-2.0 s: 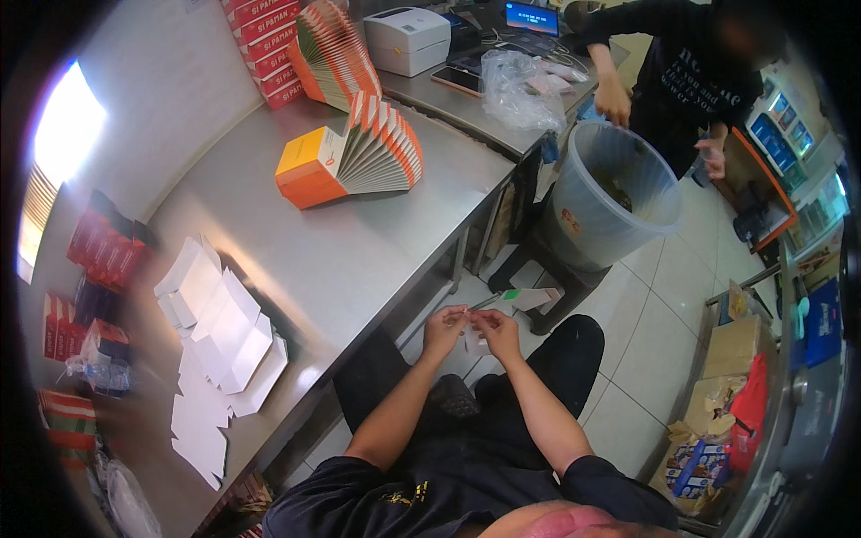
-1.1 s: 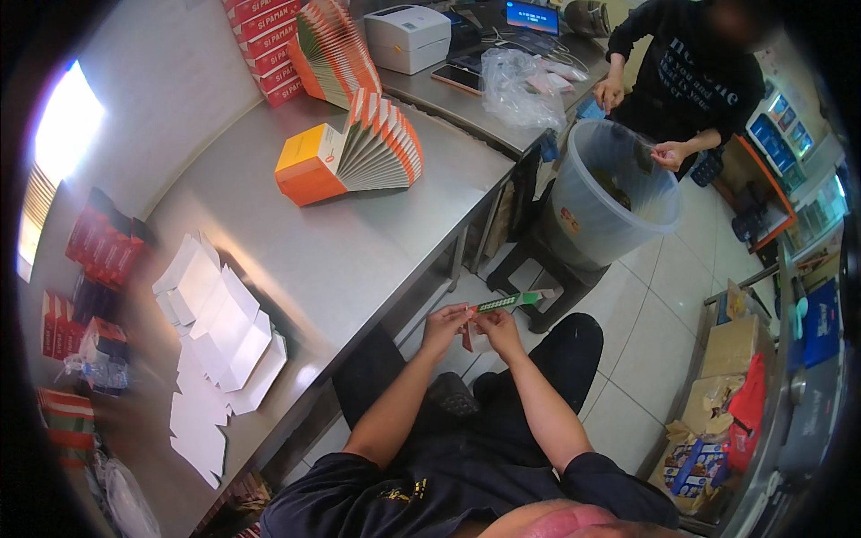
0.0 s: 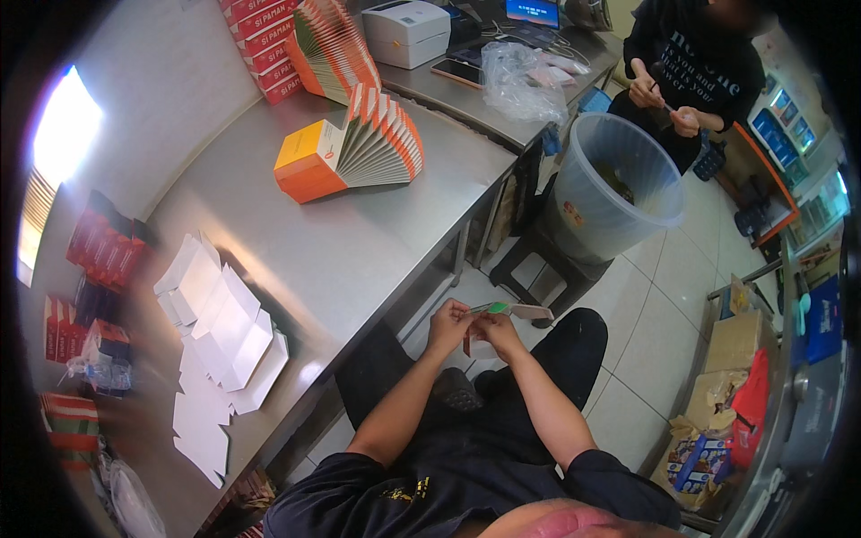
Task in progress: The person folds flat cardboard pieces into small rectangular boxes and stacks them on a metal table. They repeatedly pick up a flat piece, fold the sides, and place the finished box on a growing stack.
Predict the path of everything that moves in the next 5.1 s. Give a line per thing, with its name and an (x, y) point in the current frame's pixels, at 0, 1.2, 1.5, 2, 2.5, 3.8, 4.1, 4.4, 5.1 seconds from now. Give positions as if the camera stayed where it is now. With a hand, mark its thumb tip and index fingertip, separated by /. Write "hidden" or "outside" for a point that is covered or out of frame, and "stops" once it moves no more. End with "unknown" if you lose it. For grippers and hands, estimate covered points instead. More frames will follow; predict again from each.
orange, yellow and green cardboard box: (495, 315) (456, 338) (465, 334) (456, 325) (455, 319) (458, 319) (456, 322) stops
left hand: (473, 313)/(466, 309) (459, 293)/(455, 292) (467, 298)/(468, 297) (471, 302)/(472, 301) (471, 306)/(472, 306) stops
right hand: (473, 319)/(471, 318) (468, 313)/(468, 302) (485, 297)/(487, 297) (482, 301)/(479, 302) (481, 303)/(478, 304) (477, 307)/(479, 306) (477, 307)/(480, 307) (477, 308)/(479, 308) (477, 308)/(473, 308)

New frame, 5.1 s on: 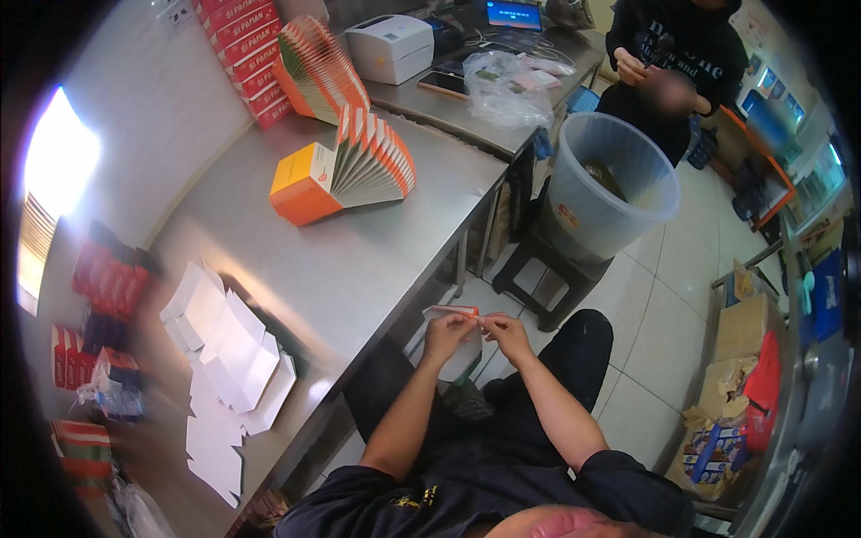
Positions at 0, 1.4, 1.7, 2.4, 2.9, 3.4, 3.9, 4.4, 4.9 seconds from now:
orange, yellow and green cardboard box: (459, 339) (460, 335) (467, 339) (478, 354) (487, 351) (483, 343) (487, 351) (478, 340) (480, 358)
left hand: (473, 321)/(472, 321) (471, 322)/(473, 317) (469, 323)/(464, 318) (469, 323)/(464, 313) (467, 316)/(465, 308) (472, 320)/(468, 309) (475, 322)/(465, 314) (460, 313)/(444, 301) (464, 311)/(473, 316)
right hand: (482, 320)/(478, 321) (478, 320)/(485, 322) (486, 317)/(490, 318) (481, 314)/(479, 317) (476, 322)/(476, 319) (480, 319)/(477, 316) (476, 326)/(472, 322) (503, 305)/(511, 297) (489, 313)/(482, 320)

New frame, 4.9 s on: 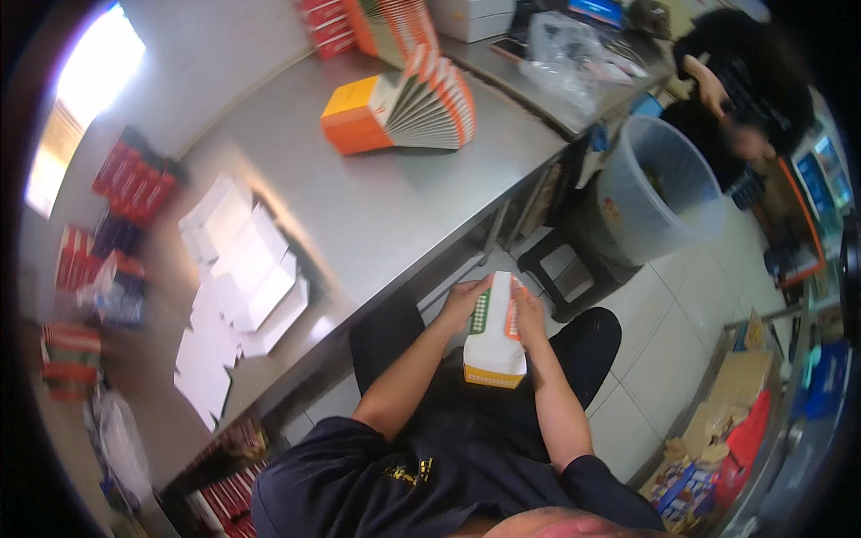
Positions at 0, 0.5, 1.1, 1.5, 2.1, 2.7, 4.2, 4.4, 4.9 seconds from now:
orange, yellow and green cardboard box: (494, 330) (503, 294) (504, 325) (507, 283) (309, 148) (370, 97) stops
left hand: (490, 278)/(497, 286) (494, 282)/(485, 267) (514, 315)/(518, 300) (517, 315)/(495, 255) (322, 205)/(300, 147) (350, 116)/(375, 62) (418, 125)/(412, 78) (361, 152)/(344, 104) (264, 303)/(249, 271)
right hand: (513, 287)/(505, 292) (517, 295)/(515, 295) (512, 306)/(518, 285) (527, 289)/(534, 286) (540, 287)/(535, 273) (508, 297)/(510, 281) (487, 300)/(491, 280) (497, 300)/(502, 282) (477, 303)/(480, 286)

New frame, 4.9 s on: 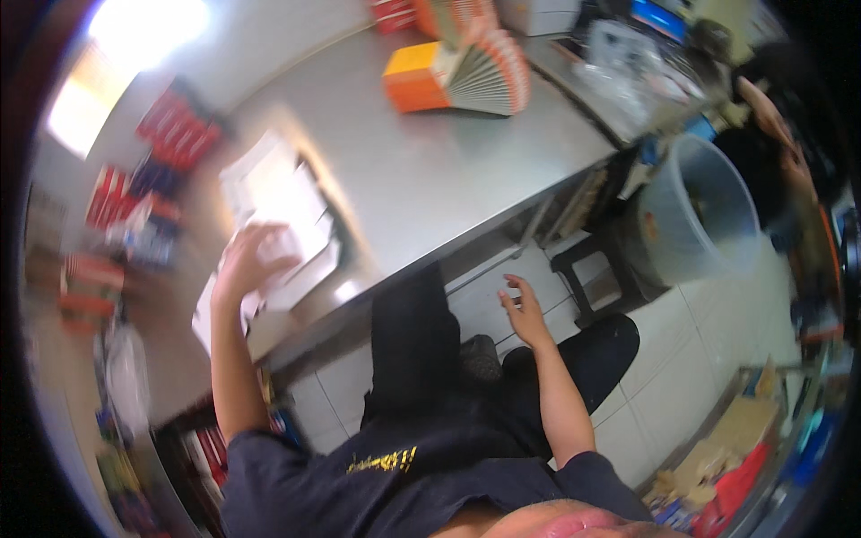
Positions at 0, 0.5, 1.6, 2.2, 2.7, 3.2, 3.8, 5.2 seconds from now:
orange, yellow and green cardboard box blank: (280, 202) (258, 234) (311, 126) (88, 325) (383, 203) (556, 263) (520, 281) (501, 293)
flat white cardboard box blank: hidden hidden (446, 204) (378, 189) (281, 219) stops
left hand: (292, 262)/(282, 229) (297, 265)/(290, 229) (256, 192)/(246, 198) (106, 416)/(99, 414) (407, 321)/(370, 300) (560, 277)/(561, 268) (520, 277)/(519, 275) (523, 281)/(523, 277)
right hand: (501, 293)/(507, 277) (514, 293)/(517, 280) (515, 284)/(530, 257) (431, 257)/(429, 254) (454, 299)/(546, 258) (557, 288)/(568, 270) (533, 282)/(531, 279) (531, 282)/(534, 287)

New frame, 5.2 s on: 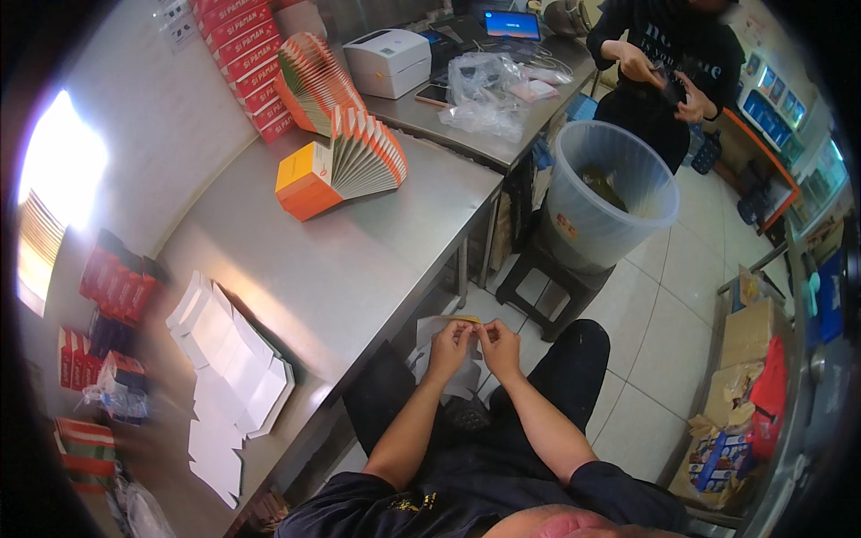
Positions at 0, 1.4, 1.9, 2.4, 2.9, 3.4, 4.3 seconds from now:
orange, yellow and green cardboard box blank: (451, 350) (485, 343) (488, 342) (487, 343) (496, 288) (465, 356) (455, 352)

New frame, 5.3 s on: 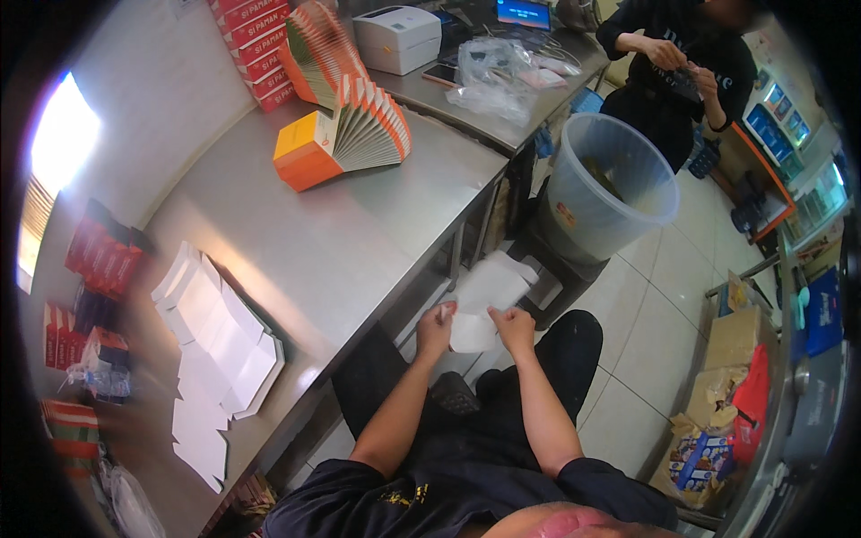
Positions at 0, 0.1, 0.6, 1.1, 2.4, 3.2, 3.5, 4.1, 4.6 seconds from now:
orange, yellow and green cardboard box blank: (484, 299) (504, 320) (500, 311) (498, 306) (456, 347) (464, 344) (454, 339) (450, 339) (444, 330)
left hand: (453, 315)/(455, 305) (466, 320)/(467, 308) (468, 315)/(463, 307) (472, 318)/(465, 310) (454, 298)/(452, 295) (457, 305)/(455, 304) (469, 312)/(467, 308) (464, 310)/(466, 306) (461, 307)/(462, 303)
right hand: (488, 312)/(498, 320) (481, 308)/(483, 319) (477, 317)/(474, 318) (474, 320)/(471, 316) (470, 312)/(467, 304) (479, 306)/(480, 306) (477, 308)/(475, 309) (476, 311)/(474, 310) (477, 307)/(482, 309)

